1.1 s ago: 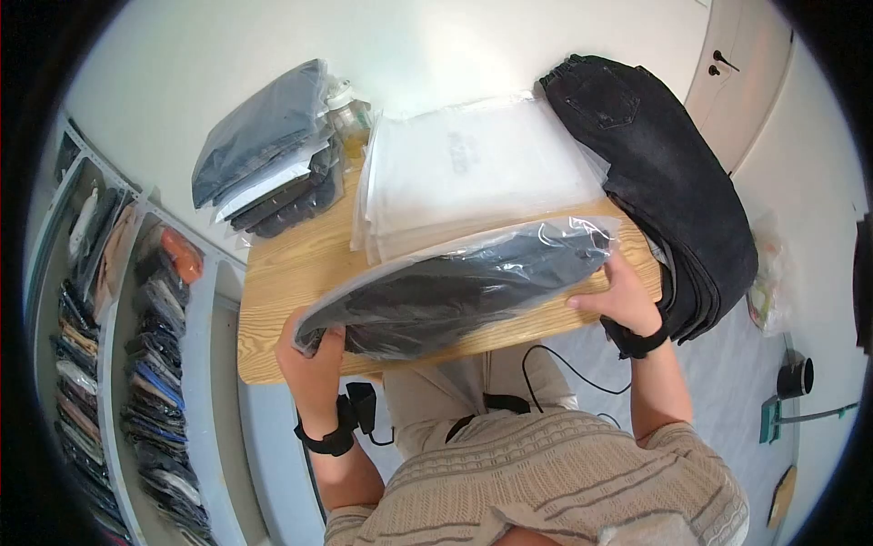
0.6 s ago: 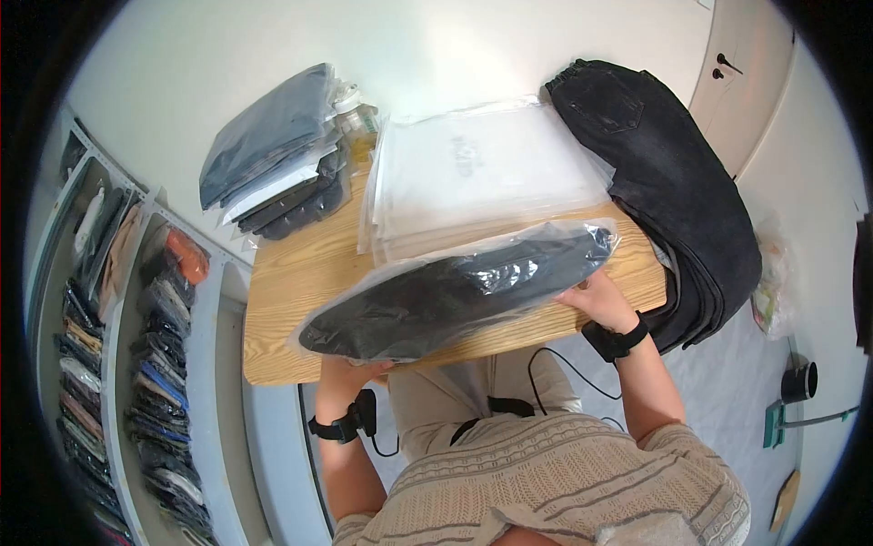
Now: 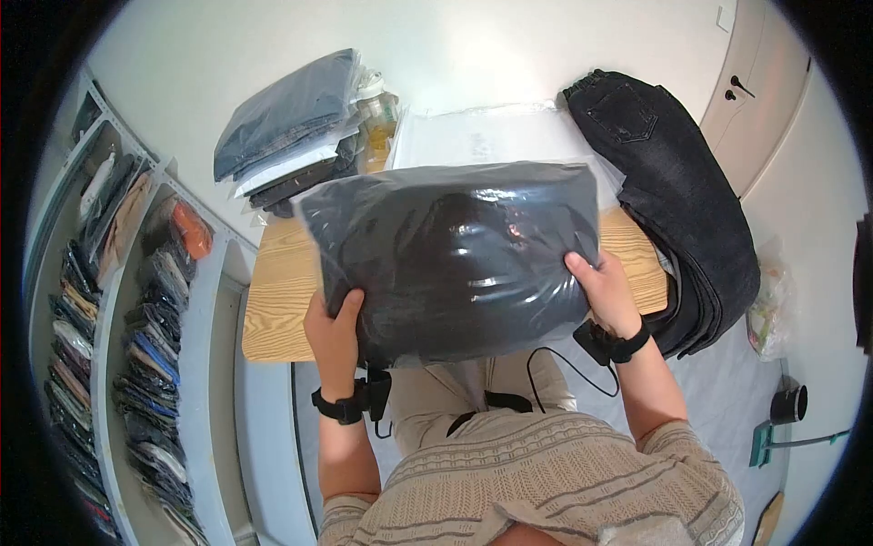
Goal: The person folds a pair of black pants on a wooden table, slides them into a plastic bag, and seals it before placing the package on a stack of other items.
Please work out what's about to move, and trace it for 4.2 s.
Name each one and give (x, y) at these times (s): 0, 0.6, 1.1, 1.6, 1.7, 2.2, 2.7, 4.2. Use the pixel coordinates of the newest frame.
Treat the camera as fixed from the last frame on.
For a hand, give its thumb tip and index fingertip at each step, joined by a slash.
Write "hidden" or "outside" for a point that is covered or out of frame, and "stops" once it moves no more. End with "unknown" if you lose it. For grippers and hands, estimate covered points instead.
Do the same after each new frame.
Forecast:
black pants in clear plastic bag: (457, 262) (458, 292) (464, 294) (437, 281) (407, 261) (229, 94) (267, 101) (269, 100)
left hand: (356, 288)/(345, 282) (392, 355)/(360, 304) (388, 342)/(363, 303) (369, 341)/(342, 305) (342, 336)/(320, 300) (161, 152)/(172, 138) (239, 141)/(213, 138) (206, 212)/(195, 202)
right hand: (566, 256)/(558, 253) (552, 322)/(543, 276) (562, 277)/(542, 271) (532, 265)/(521, 231) (508, 232)/(495, 199) (296, 33)/(286, 44) (312, 76)/(326, 77) (451, 110)/(445, 89)

